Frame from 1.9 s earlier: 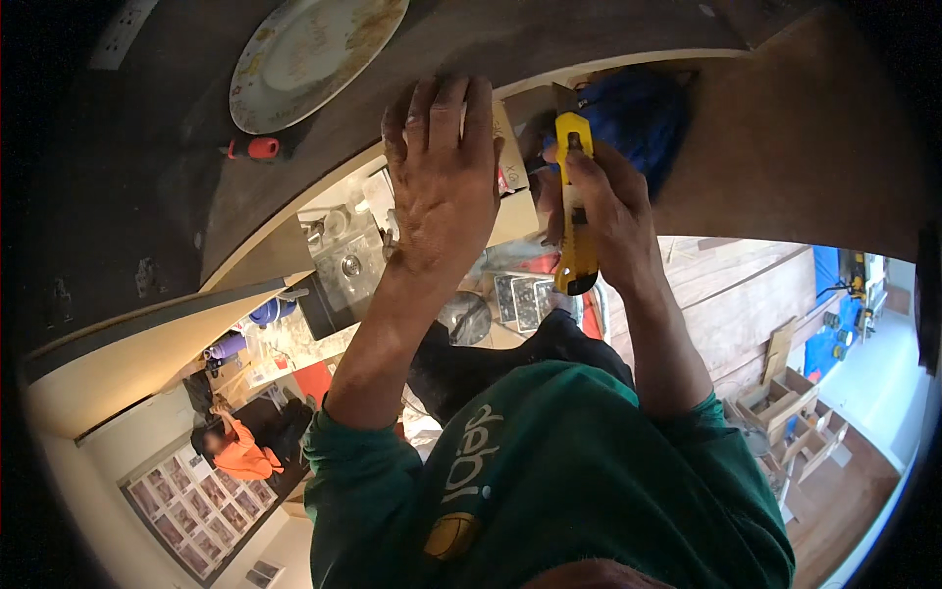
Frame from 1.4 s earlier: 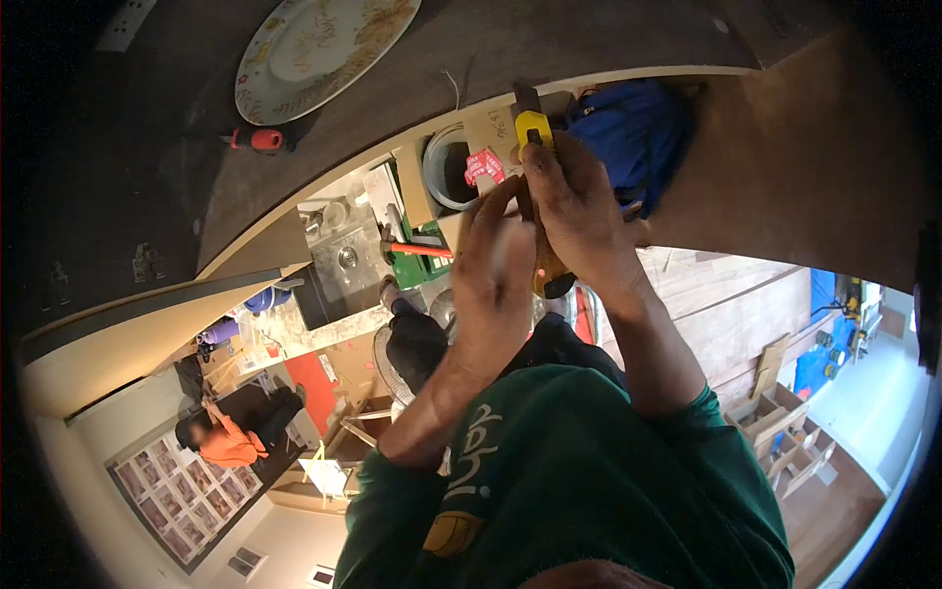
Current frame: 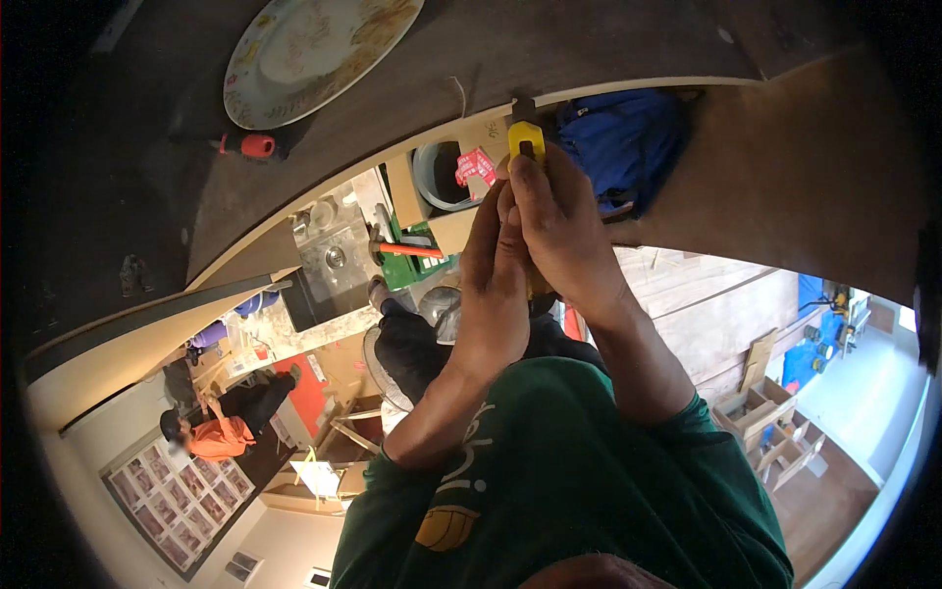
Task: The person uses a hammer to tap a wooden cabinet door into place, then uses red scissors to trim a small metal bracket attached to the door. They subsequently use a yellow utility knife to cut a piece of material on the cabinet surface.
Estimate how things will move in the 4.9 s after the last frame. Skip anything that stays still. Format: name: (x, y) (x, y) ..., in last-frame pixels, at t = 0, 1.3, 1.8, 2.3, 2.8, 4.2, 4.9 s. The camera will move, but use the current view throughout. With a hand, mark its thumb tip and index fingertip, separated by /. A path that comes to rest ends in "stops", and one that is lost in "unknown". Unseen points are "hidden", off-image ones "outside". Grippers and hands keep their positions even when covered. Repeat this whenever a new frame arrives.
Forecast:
yellow utility knife: (530, 184) (483, 177) (464, 189) (652, 280) (617, 276) (446, 208) (441, 210)
thin strip of edge banding: (461, 94) (461, 94) (461, 94) (434, 93) (452, 106) (435, 115) (419, 115)
left hand: (543, 235)/(503, 175) (498, 256)/(461, 170) (461, 227)/(446, 176) (510, 160)/(493, 148) (557, 159)/(553, 136) (387, 104)/(420, 93) (368, 110)/(398, 95)
right hand: (501, 191)/(506, 180) (468, 154)/(469, 167) (455, 163)/(452, 170) (653, 246)/(646, 245) (601, 265)/(599, 250) (434, 169)/(440, 179) (430, 171)/(440, 184)

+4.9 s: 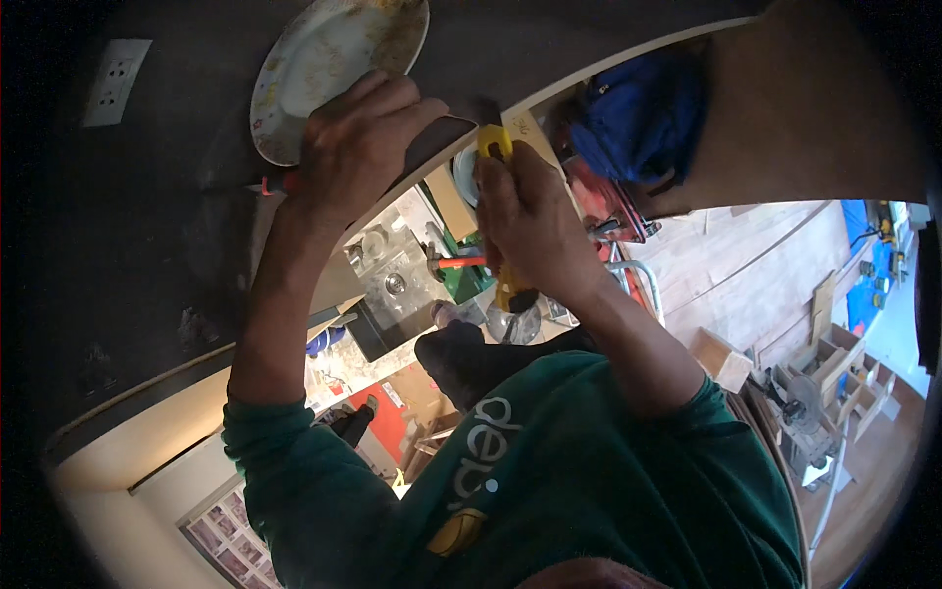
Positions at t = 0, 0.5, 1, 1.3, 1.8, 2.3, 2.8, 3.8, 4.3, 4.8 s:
yellow utility knife: (502, 206) (494, 212) (487, 227) (477, 221) (466, 227) (452, 238) (444, 242) (638, 91) (728, 49) (543, 134)
white floral plate: (337, 71) (337, 71) (337, 71) (337, 71) (337, 71) (337, 71) (337, 71) (384, 75) outside outside
thin strip of edge banding: (459, 118) (446, 124) (431, 134) (424, 137) (406, 148) (383, 164) (371, 172) (377, 162) stops
left hand: (406, 124)/(433, 104) (392, 131)/(416, 113) (373, 147)/(395, 125) (370, 155)/(388, 133) (354, 170)/(366, 145) (325, 189)/(341, 163) (308, 202)/(324, 181) (595, 268)/(593, 237) (524, 166)/(501, 99) (409, 203)/(392, 173)
right hand: (483, 170)/(495, 181) (472, 177)/(487, 187) (461, 193)/(476, 204) (459, 182)/(469, 198) (448, 196)/(456, 203) (433, 202)/(444, 211) (431, 203)/(439, 210) (552, 15)/(549, 15) (722, 11)/(712, 6) (546, 141)/(527, 98)

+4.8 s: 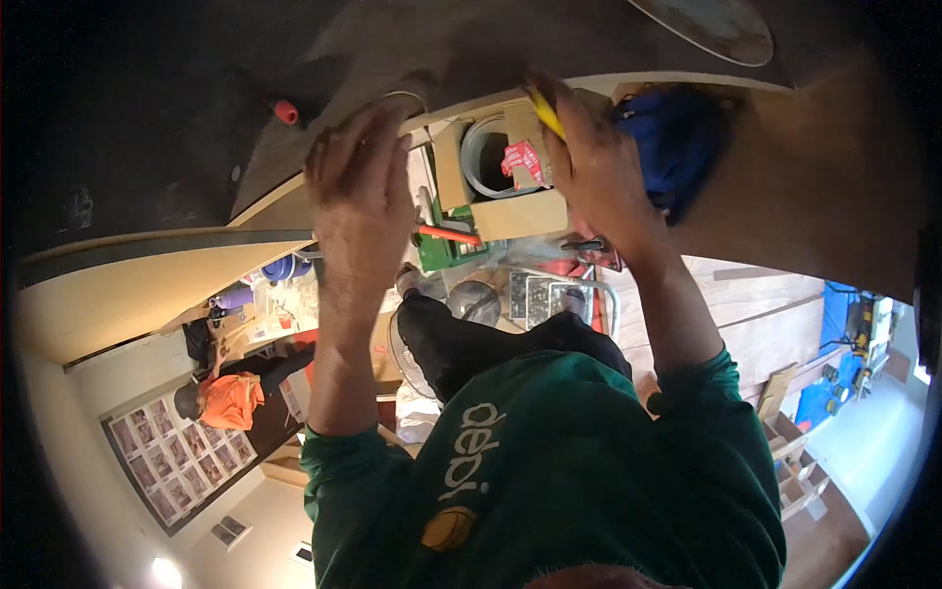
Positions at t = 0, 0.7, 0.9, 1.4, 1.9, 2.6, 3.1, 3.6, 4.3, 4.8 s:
yellow utility knife: (551, 118) (447, 198) (442, 202) (433, 195) (427, 190) (409, 213) (394, 218) (398, 227) (621, 322) (654, 276)
red-handled metal file: (277, 106) (277, 106) (277, 106) hidden hidden hidden hidden hidden (306, 62) (357, 11)
thin strip of edge banding: (406, 94) (413, 106) (416, 108) (406, 110) (398, 108) (378, 117) (359, 123) (350, 117) (361, 115) (361, 115)
left hand: (411, 139)/(406, 107) (370, 110)/(389, 98) (366, 107)/(391, 95) (352, 108)/(379, 98) (345, 110)/(368, 98) (324, 118)/(348, 109) (304, 130)/(327, 116) (300, 128)/(310, 110) (311, 82)/(328, 45) (379, 100)/(369, 73)
right hand: (551, 125)/(547, 83) (438, 155)/(432, 170) (432, 158)/(430, 171) (419, 149)/(425, 170) (415, 152)/(420, 168) (400, 175)/(407, 185) (385, 178)/(391, 192) (392, 190)/(394, 202) (623, 296)/(618, 293) (676, 227)/(676, 221)

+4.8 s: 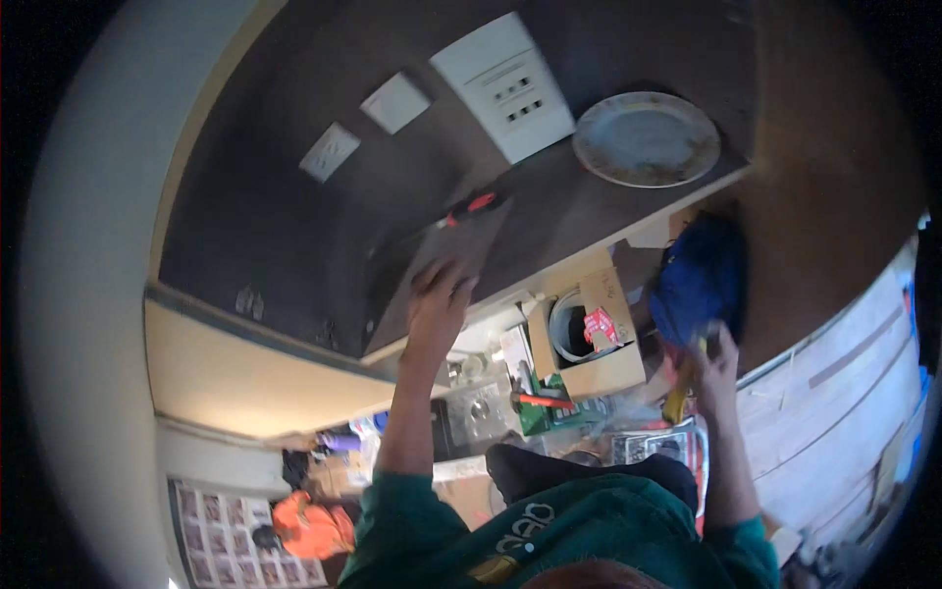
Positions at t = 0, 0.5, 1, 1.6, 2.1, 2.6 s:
yellow utility knife: (683, 383) outside hidden hidden (254, 222) (166, 262)
left hand: (469, 285)/(461, 266) (475, 478)/(475, 472) (467, 484)/(468, 477) (393, 460)/(388, 453) (425, 464)/(420, 459) (565, 434)/(562, 429)

